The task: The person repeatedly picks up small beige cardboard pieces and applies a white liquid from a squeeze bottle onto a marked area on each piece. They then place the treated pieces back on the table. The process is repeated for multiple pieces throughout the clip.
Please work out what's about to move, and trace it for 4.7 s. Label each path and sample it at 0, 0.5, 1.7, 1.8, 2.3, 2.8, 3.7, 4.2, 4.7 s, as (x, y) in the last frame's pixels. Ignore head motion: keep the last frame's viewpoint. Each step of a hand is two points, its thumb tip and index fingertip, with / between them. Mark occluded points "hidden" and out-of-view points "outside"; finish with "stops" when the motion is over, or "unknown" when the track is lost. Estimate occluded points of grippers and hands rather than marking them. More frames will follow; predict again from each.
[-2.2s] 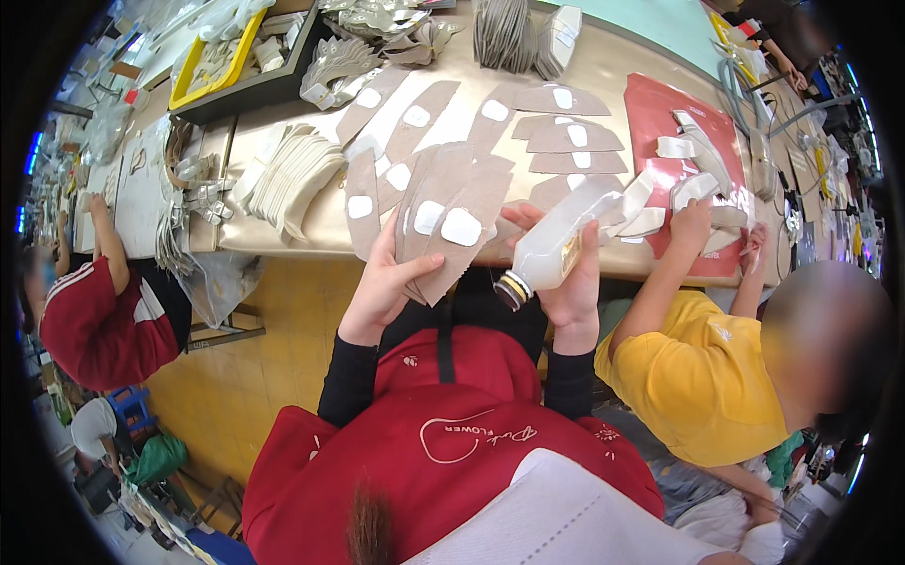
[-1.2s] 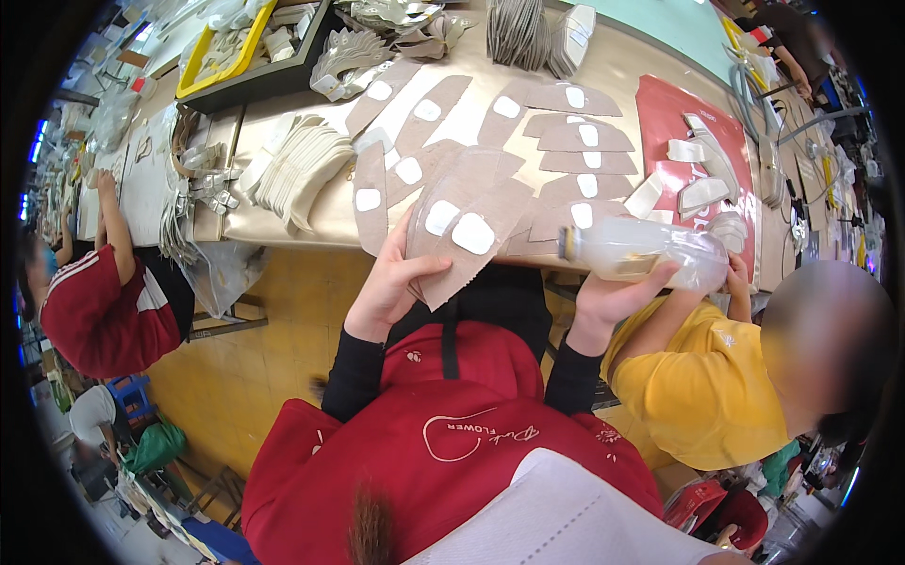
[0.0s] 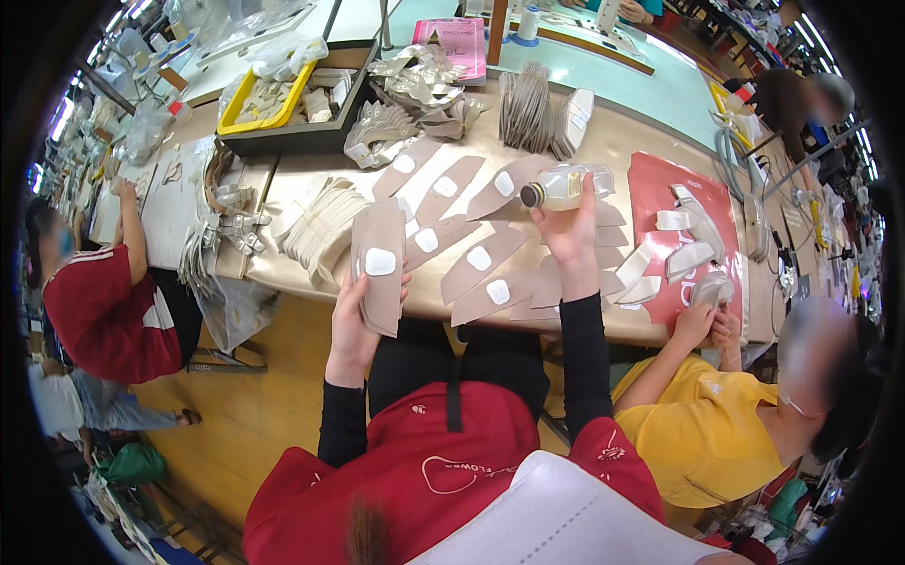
translucent squeeze bottle: (568, 186) (555, 159) (569, 319) (561, 326) (562, 322) (562, 327) (589, 293) (529, 296) (494, 179)
beige piece with white patch: (379, 261) (390, 264) (496, 295) (494, 295) (492, 292) (494, 294) (469, 287) (458, 284) (442, 171)
beige piece with white patch: hidden hidden (483, 291) (481, 288) (478, 284) (477, 285) (448, 277) (435, 277) (376, 260)
beige piece with white patch: hidden hidden hidden (471, 297) (469, 297) (466, 297) (435, 286) (420, 284) (356, 272)
left hand: (363, 271)/(374, 247) (369, 279)/(387, 248) (486, 331)/(475, 281) (486, 333)/(474, 281) (486, 329)/(468, 271) (487, 333)/(472, 276) (464, 322)/(449, 271) (452, 315)/(432, 267) (364, 283)/(370, 256)
right hand: (591, 176)/(554, 170) (580, 150)/(554, 148) (518, 325)/(544, 283) (510, 334)/(536, 290) (510, 330)/(535, 288) (514, 333)/(536, 289) (618, 278)/(570, 270) (554, 273)/(494, 274) (519, 158)/(475, 164)

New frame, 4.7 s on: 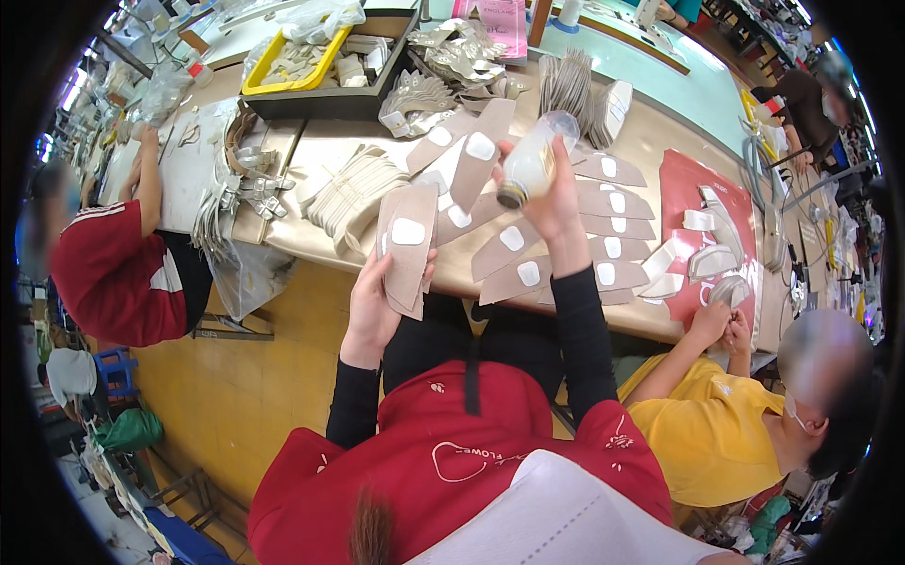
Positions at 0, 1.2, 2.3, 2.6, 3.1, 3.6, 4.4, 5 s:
translucent squeeze bottle: (536, 160) (570, 259) (589, 257) (565, 288) (675, 208) (678, 244) (598, 299) (608, 301)
beige piece with white patch: (407, 232) (492, 256) (486, 252) (502, 266) (645, 167) (647, 189) stops
beige piece with white patch: (387, 243) (470, 268) (454, 261) (467, 272) (459, 266) (487, 265) (523, 277) (521, 278)
left hand: (397, 255)/(403, 227) (481, 296)/(476, 248) (473, 291)/(465, 246) (481, 298)/(475, 253) (438, 264)/(462, 249) (476, 297)/(489, 254) (511, 312)/(523, 268) (509, 307)/(517, 265)
right hand: (563, 142)/(516, 143) (530, 271)/(549, 238) (618, 245)/(564, 230) (590, 259)/(538, 256) (695, 204)/(662, 184) (694, 240)/(675, 218) (568, 309)/(584, 267) (576, 305)/(604, 268)

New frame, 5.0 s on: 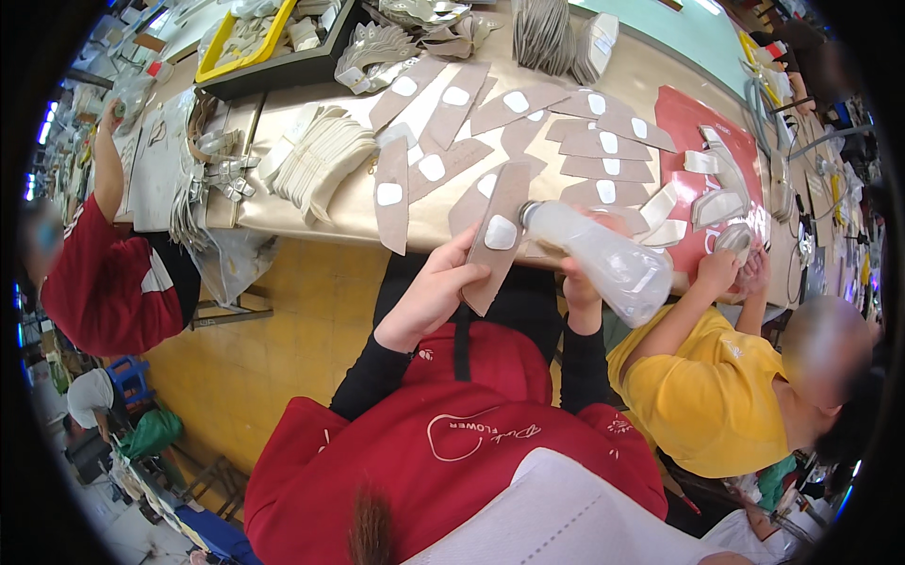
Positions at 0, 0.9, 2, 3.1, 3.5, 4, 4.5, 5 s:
translucent squeeze bottle: (600, 257) (558, 252) (597, 264) (590, 278) (695, 279) (663, 320) (650, 294) (641, 294)
beige piece with white patch: (499, 233) (484, 221) (564, 174) stops
beige piece with white patch: hidden (470, 209) (513, 232) (513, 241) (520, 239) (641, 179) stops
beige piece with white patch: (389, 194) (389, 194) (389, 194) (389, 194) (389, 194) (389, 194) (389, 193) (413, 191)
left hand: (489, 267)/(497, 218) (459, 227)/(470, 200) (505, 272)/(518, 232) (499, 276)/(518, 243) (496, 268)/(516, 233) (621, 195)/(627, 167) (368, 184)/(365, 164) (388, 180)/(376, 162)
right hand: (562, 263)/(593, 218) (591, 236)/(541, 217) (559, 276)/(587, 225) (544, 288)/(574, 232) (716, 295)/(701, 247) (686, 333)/(666, 291) (681, 302)/(654, 267) (668, 297)/(641, 265)

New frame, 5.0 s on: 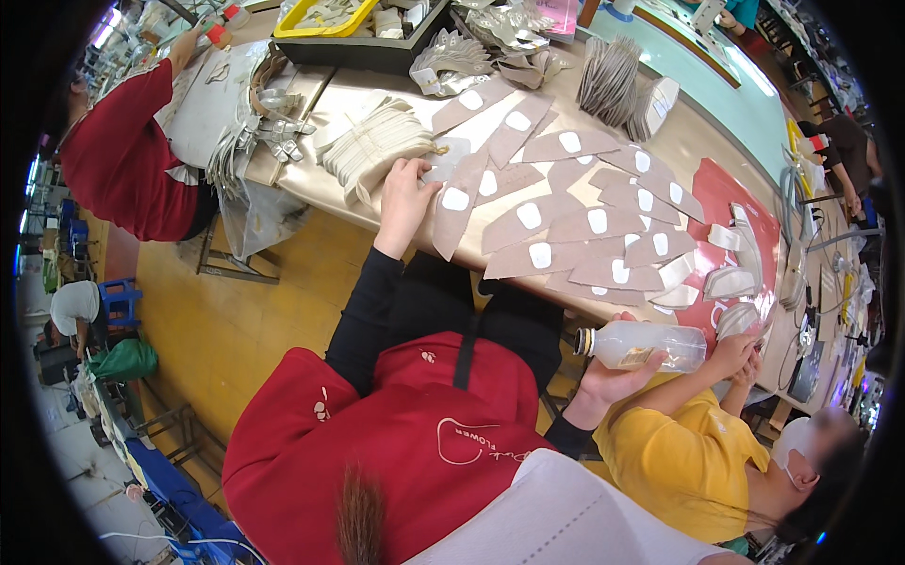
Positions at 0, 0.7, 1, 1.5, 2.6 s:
translucent squeeze bottle: (643, 346) (634, 344) (634, 350) (632, 348) (630, 195)
small translucent white patch: (447, 157) (453, 150) (457, 143) (472, 145) (467, 151)
left hand: (434, 183)/(427, 163) (437, 166)/(448, 143) (438, 156)/(438, 141) (469, 143)/(474, 128) (450, 170)/(451, 162)
right hand: (668, 353)/(649, 319) (659, 350)/(641, 315) (659, 356)/(640, 322) (657, 358)/(635, 323) (665, 180)/(622, 166)

